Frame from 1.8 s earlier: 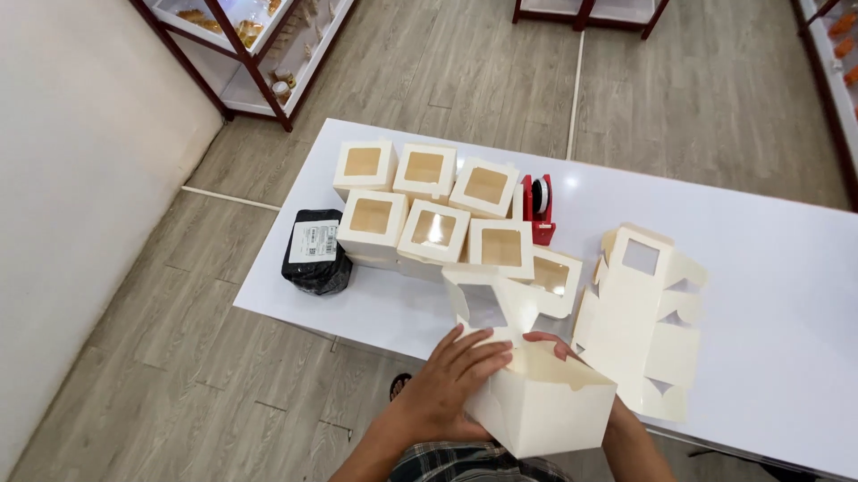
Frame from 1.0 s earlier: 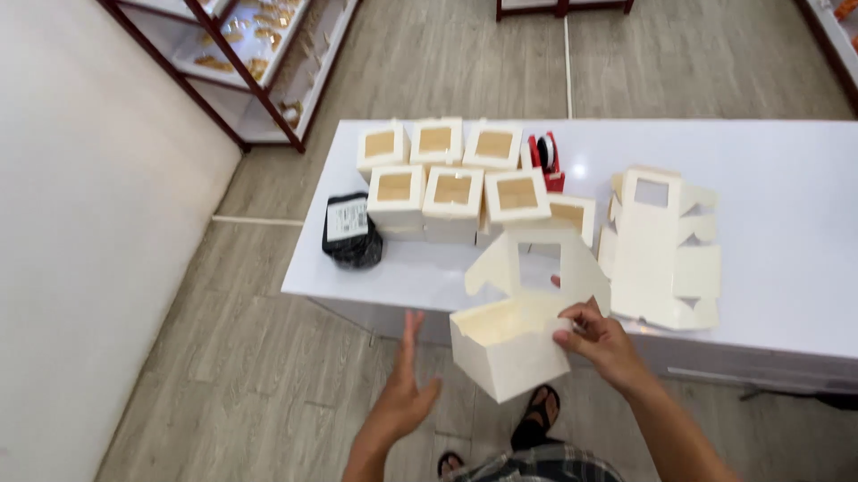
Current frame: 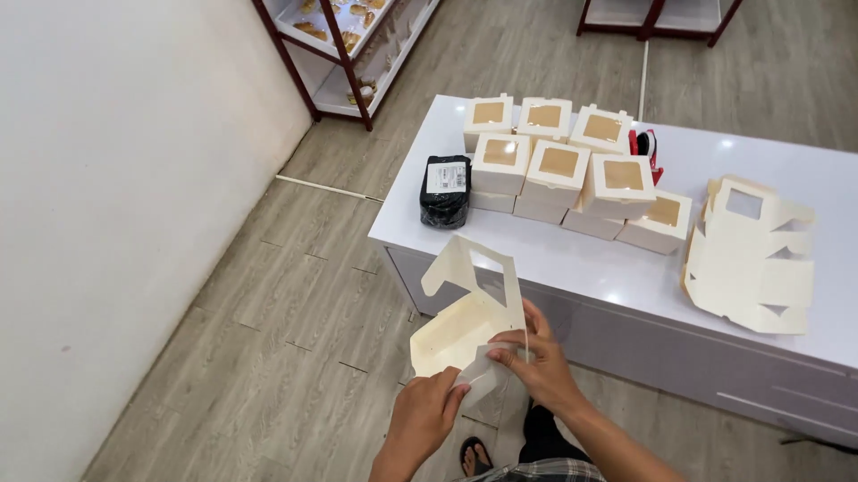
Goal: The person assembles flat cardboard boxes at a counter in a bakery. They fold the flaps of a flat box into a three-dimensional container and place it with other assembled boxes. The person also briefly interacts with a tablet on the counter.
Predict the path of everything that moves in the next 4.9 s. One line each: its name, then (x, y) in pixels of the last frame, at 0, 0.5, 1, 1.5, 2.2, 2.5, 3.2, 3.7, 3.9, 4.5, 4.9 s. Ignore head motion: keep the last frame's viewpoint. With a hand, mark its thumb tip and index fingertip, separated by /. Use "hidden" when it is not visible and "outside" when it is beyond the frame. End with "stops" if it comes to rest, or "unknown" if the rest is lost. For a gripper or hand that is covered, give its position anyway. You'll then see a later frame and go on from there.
cream cardboard box with window lid: (465, 332) (487, 257) (504, 230) (475, 209) (473, 170) (465, 178) (457, 187) (501, 208) (537, 241) (529, 278) (415, 297)
left hand: (467, 389)/(458, 391) (500, 300)/(499, 304) (523, 242)/(523, 238) (485, 206)/(493, 204) (465, 189)/(474, 171) (399, 110)/(411, 104) (420, 166)/(425, 157) (465, 175)/(479, 182) (504, 197)/(514, 203) (498, 246)/(509, 254) (373, 270)/(386, 269)
right hand: (493, 356)/(491, 346) (516, 278)/(509, 280) (528, 251)/(525, 238) (493, 237)/(496, 212) (474, 218)/(488, 185) (467, 209)/(496, 167) (487, 201)/(489, 198) (544, 207)/(542, 195) (579, 220)/(564, 216) (556, 249)/(550, 246) (456, 258)/(459, 241)

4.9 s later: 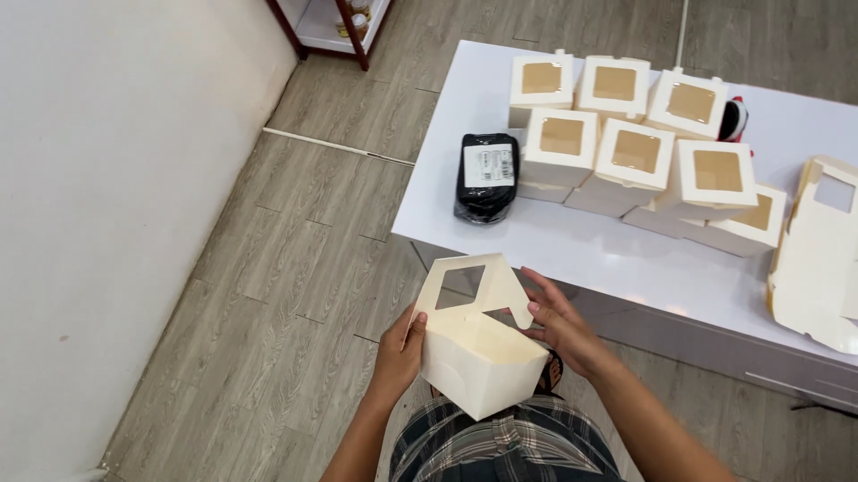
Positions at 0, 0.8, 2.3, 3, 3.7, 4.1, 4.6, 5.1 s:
cream cardboard box with window lid: (477, 348) (396, 392) (570, 264) (515, 204) (479, 141) (555, 188) (585, 242) (544, 266)
left hand: (425, 316)/(435, 306) (347, 437)/(363, 346) (453, 90)/(434, 68) (411, 58)/(409, 49) (462, 175)/(455, 149) (509, 160)/(521, 159) (528, 213)/(537, 203) (482, 235)/(496, 223)
right hand: (529, 304)/(523, 269) (430, 343)/(427, 328) (571, 222)/(556, 220) (519, 153)/(528, 145) (517, 126)/(519, 124) (588, 159)/(588, 146) (608, 205)/(594, 195) (575, 233)/(560, 217)

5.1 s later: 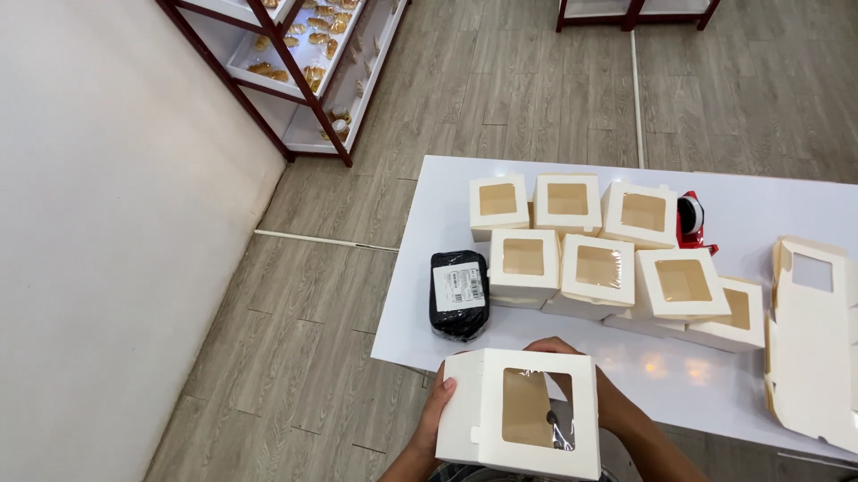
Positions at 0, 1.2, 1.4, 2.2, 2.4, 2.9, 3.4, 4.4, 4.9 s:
cream cardboard box with window lid: (520, 412) outside outside outside outside outside outside outside outside
left hand: (453, 379)/(468, 357) outside outside outside outside outside outside/(826, 466) outside outside
right hand: (544, 379)/(528, 357) outside outside outside outside unknown

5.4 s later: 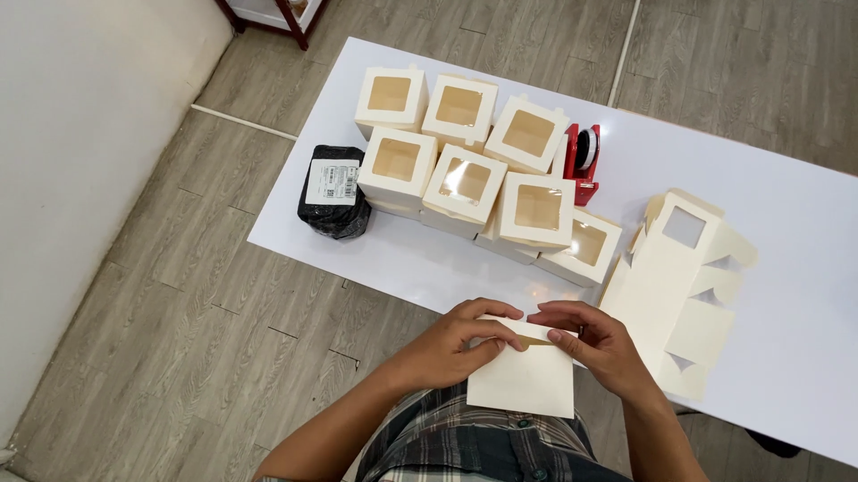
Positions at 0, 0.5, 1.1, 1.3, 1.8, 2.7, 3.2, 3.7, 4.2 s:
cream cardboard box with window lid: (523, 368) (490, 379) (500, 381) (534, 384) (637, 337) (724, 295) (615, 231) (594, 233) (596, 232)
left hand: (501, 345)/(524, 353) (453, 350)/(467, 351) (468, 363)/(486, 348) (507, 368)/(521, 358) (637, 336)/(641, 335) (669, 345)/(697, 347) (474, 263)/(493, 260) (417, 216)/(431, 207) (392, 188)/(398, 165)
right hand: (551, 336)/(541, 310) (525, 360)/(512, 348) (541, 379)/(522, 363) (577, 380)/(556, 364) (680, 330)/(653, 300) (780, 308)/(781, 268) (640, 235)/(670, 202) (605, 245)/(637, 218) (553, 216)/(580, 175)

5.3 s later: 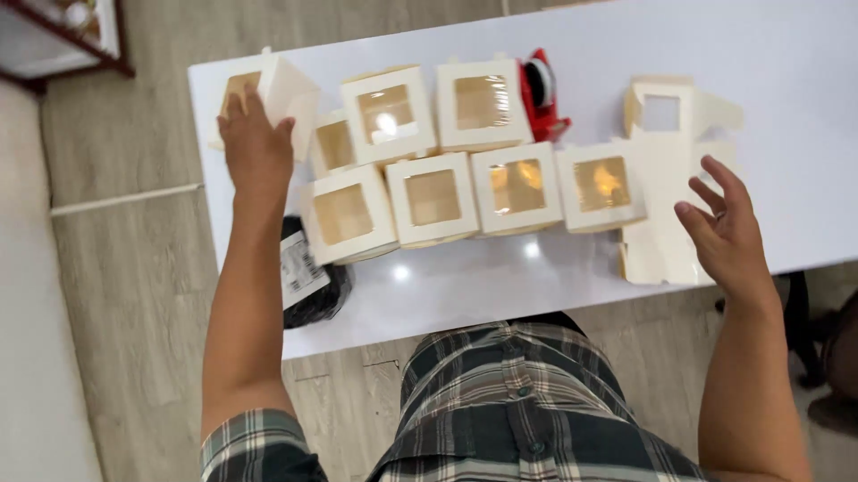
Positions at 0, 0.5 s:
cream cardboard box with window lid: (265, 103) (321, 121)
left hand: (286, 122)/(245, 90) (355, 138)/(334, 120)
right hand: (685, 208)/(705, 163) (803, 247)/(829, 224)

